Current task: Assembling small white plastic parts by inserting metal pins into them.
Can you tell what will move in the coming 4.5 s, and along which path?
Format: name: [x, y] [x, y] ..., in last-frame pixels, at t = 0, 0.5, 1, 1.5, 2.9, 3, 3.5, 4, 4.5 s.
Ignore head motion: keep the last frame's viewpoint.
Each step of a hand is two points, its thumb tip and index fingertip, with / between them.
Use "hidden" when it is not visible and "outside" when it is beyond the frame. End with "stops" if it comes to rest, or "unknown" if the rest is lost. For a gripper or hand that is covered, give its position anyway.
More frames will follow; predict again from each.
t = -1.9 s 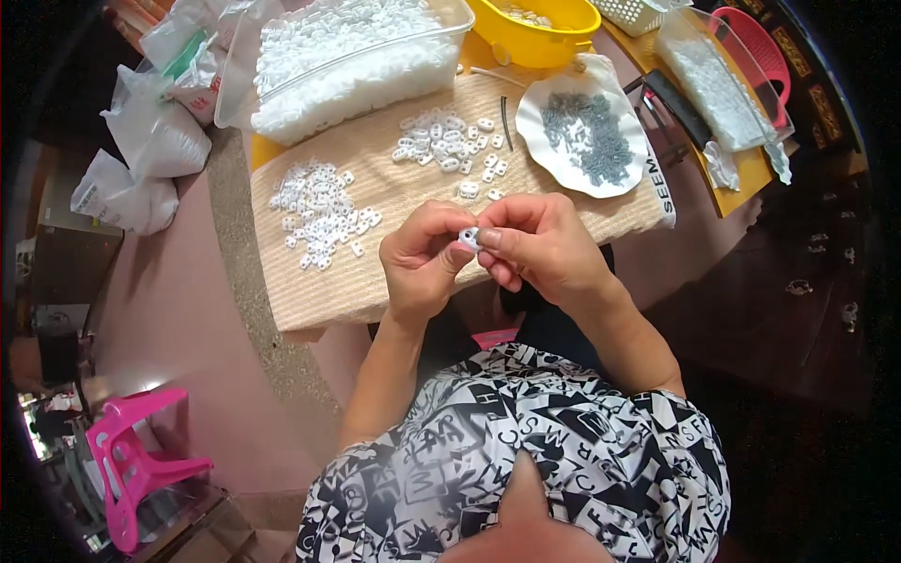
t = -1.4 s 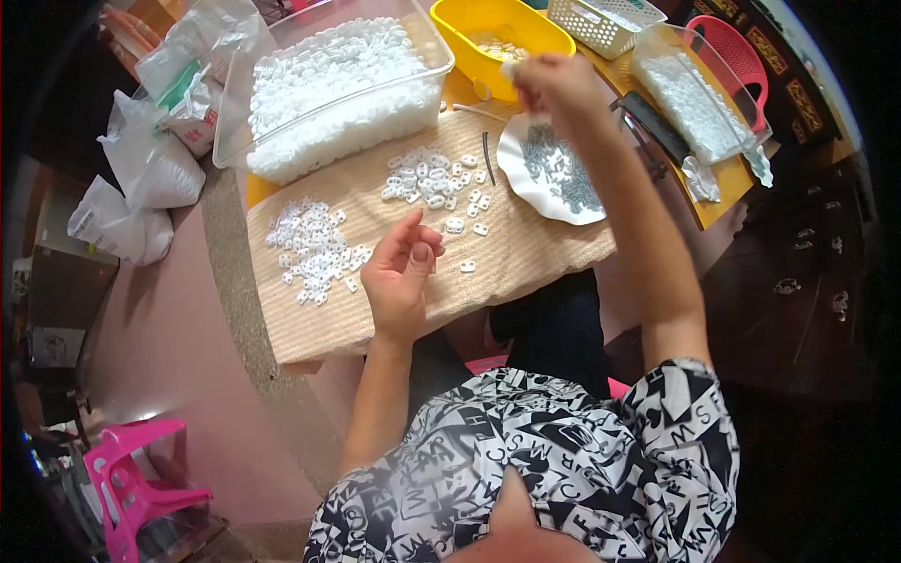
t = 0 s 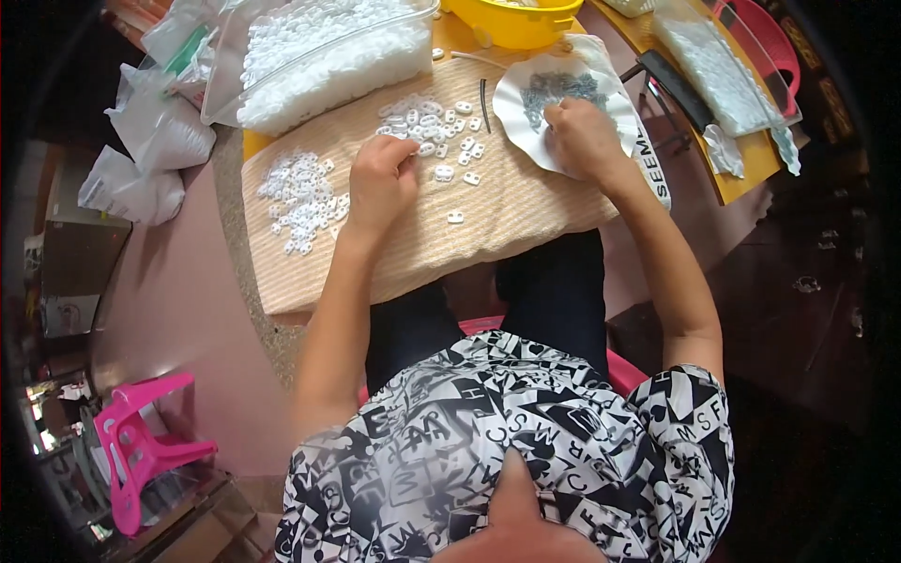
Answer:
white plastic cord lock insert: hidden hidden hidden [401, 176] [433, 195] [432, 196] [443, 206] [447, 210] [450, 214]
left hand: [413, 160]/[417, 152] [445, 144]/[446, 136] [464, 139]/[468, 136] [396, 177]/[398, 166] [428, 198]/[434, 185] [427, 199]/[433, 187] [436, 213]/[439, 193] [441, 219]/[447, 198] [447, 222]/[447, 200]
right hand: [555, 129]/[559, 127] [546, 123]/[549, 124] [556, 114]/[551, 113] [558, 115]/[549, 108] [559, 117]/[556, 118] [552, 119]/[548, 123] [462, 202]/[460, 199] [467, 209]/[468, 207] [471, 212]/[478, 210]

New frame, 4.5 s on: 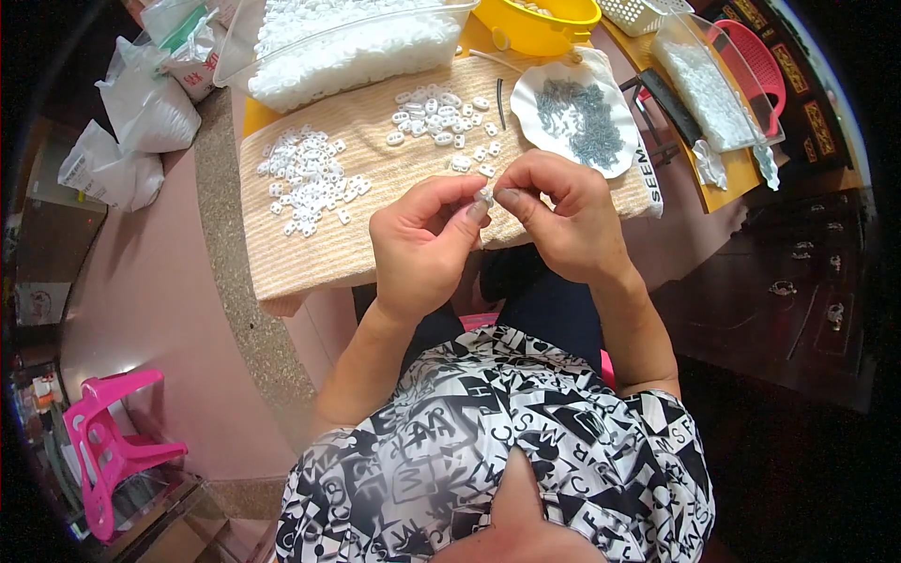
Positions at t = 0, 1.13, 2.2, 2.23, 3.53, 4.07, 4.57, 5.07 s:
white plastic cord lock insert: [483, 197] [476, 184] [356, 154] [356, 154] [470, 189] stops
left hand: [481, 204]/[480, 183] [474, 192]/[474, 175] [352, 160]/[348, 146] [353, 160]/[350, 146] [467, 197]/[469, 183] stops
right hand: [505, 196]/[510, 195] [496, 184]/[493, 177] [459, 136]/[454, 132] [459, 137]/[455, 133] [495, 190]/[487, 168] [512, 185]/[498, 163] [502, 191]/[493, 168] [504, 188]/[494, 167]

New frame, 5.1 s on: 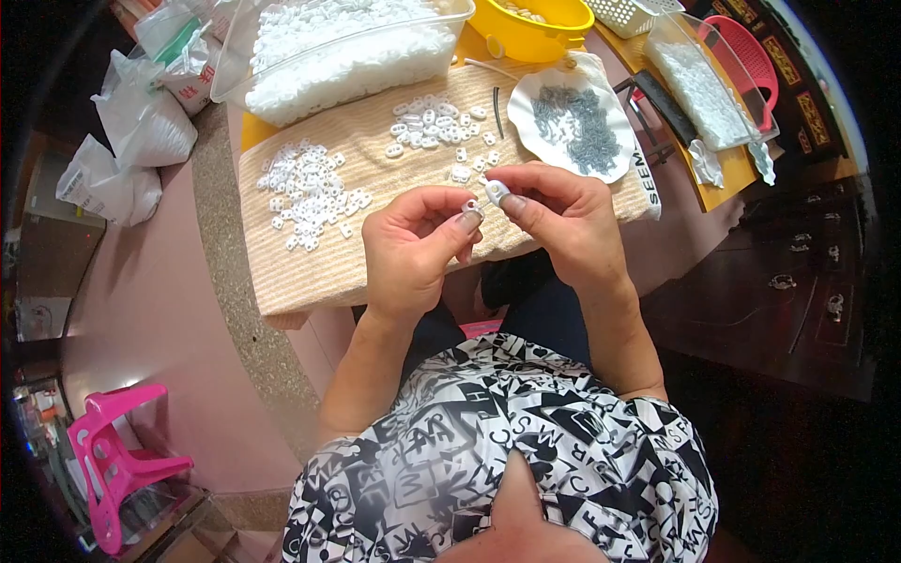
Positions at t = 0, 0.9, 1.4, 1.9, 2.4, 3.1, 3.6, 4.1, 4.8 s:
white plastic cord lock insert: [472, 207] [472, 210] [471, 209] [476, 209] [476, 233] [480, 240] [477, 237] [461, 218] [468, 247]
white oval plastic shell: [497, 191] [499, 194] [498, 195] [490, 200] [483, 219] [488, 232] [483, 232] [468, 213] [477, 238]
left hand: [471, 213]/[472, 199] [471, 216]/[472, 200] [471, 216]/[472, 201] [476, 216]/[478, 200] [486, 242]/[479, 197] [496, 247]/[493, 215] [493, 244]/[489, 216] [474, 234]/[468, 198] [484, 260]/[471, 226]
right hand: [505, 199]/[494, 178] [513, 201]/[493, 176] [509, 204]/[493, 179] [499, 208]/[488, 189] [498, 224]/[484, 209] [497, 235]/[485, 228] [491, 235]/[482, 225] [480, 208]/[470, 194] [491, 241]/[494, 232]

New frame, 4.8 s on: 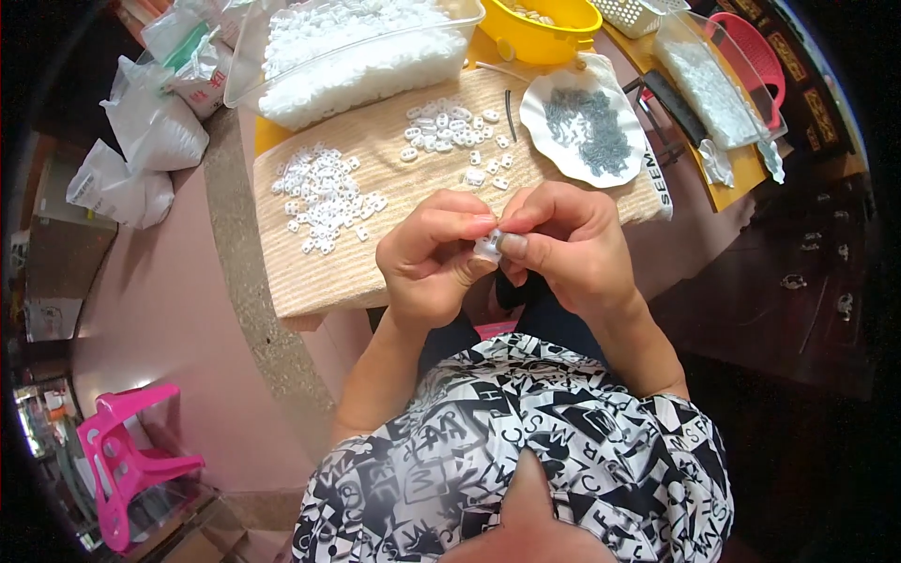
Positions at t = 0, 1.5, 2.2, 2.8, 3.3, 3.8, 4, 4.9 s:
white plastic cord lock insert: [486, 249] [475, 217] hidden hidden hidden hidden hidden hidden
white oval plastic shell: [494, 241] [483, 211] hidden hidden hidden hidden hidden hidden
white plastic cord lock insert: [493, 165] [493, 165] [493, 165] [493, 165] hidden hidden hidden [505, 179]
left hand: [501, 262]/[488, 229] [483, 229]/[473, 194] outside [426, 205]/[426, 187] [486, 163]/[489, 156] [491, 173]/[485, 167] [481, 188]/[474, 183] [506, 177]/[505, 165]
right hand: [508, 244]/[511, 235] [495, 216]/[489, 204] [581, 5]/[570, 1] [562, 128]/[558, 122] [576, 118]/[578, 121] [582, 118]/[577, 116] [578, 123]/[573, 116] [582, 135]/[578, 130]

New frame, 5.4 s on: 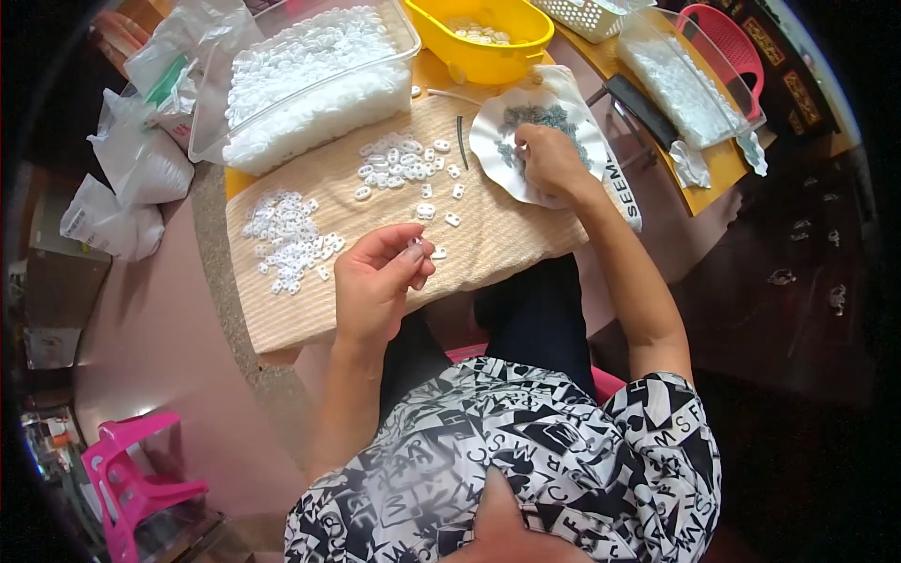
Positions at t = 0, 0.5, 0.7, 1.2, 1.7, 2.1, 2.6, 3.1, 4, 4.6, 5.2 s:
white plastic cord lock insert: [415, 245] [420, 248] [424, 246] [424, 245] [425, 245] hidden hidden hidden [459, 248] [438, 257] [435, 255]
small metal spring pin: hidden hidden hidden hidden hidden hidden [512, 221] hidden hidden [439, 248] [437, 249]
left hand: [416, 248]/[418, 229] [420, 250]/[422, 231] [424, 250]/[426, 231] [422, 249]/[427, 230] [425, 249]/[429, 229] [441, 250]/[443, 232] [502, 235]/[500, 225] [499, 167]/[498, 171] [451, 248]/[452, 228] [428, 265]/[433, 239] [424, 258]/[432, 238]
right hand: [526, 149]/[522, 148] [533, 143]/[532, 143] [527, 144]/[524, 140] [526, 153]/[522, 146] [531, 154]/[522, 145] [516, 173]/[514, 160] [515, 226]/[518, 202] [580, 184]/[576, 173] [481, 230]/[477, 229] [443, 243]/[441, 246] [442, 243]/[442, 249]

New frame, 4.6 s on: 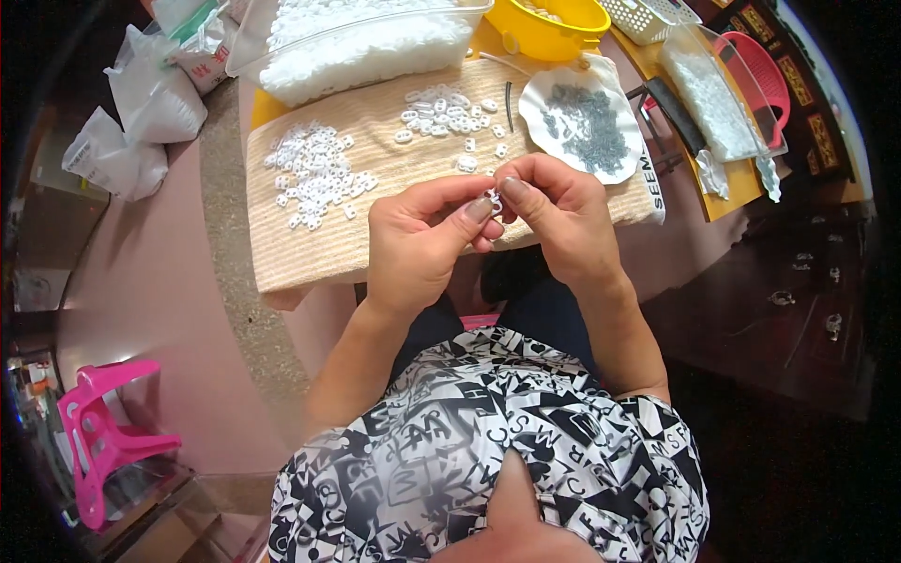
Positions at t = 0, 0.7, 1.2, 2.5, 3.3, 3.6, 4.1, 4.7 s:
white plastic cord lock insert: [493, 200] [489, 198] [488, 199] [415, 159] [336, 143] [341, 141] [344, 149] [459, 178]
left hand: [485, 205]/[490, 182] [482, 197]/[489, 180] [481, 204]/[487, 187] [412, 163]/[412, 145] [328, 154]/[327, 137] [335, 153]/[336, 135] [337, 156]/[338, 137] [448, 182]/[456, 164]
right hand: [505, 184]/[498, 190] [504, 184]/[499, 192] [495, 193]/[497, 193] [480, 143]/[474, 134] [454, 97]/[451, 89] [496, 132]/[490, 123] [448, 104]/[443, 93] [484, 170]/[475, 165]

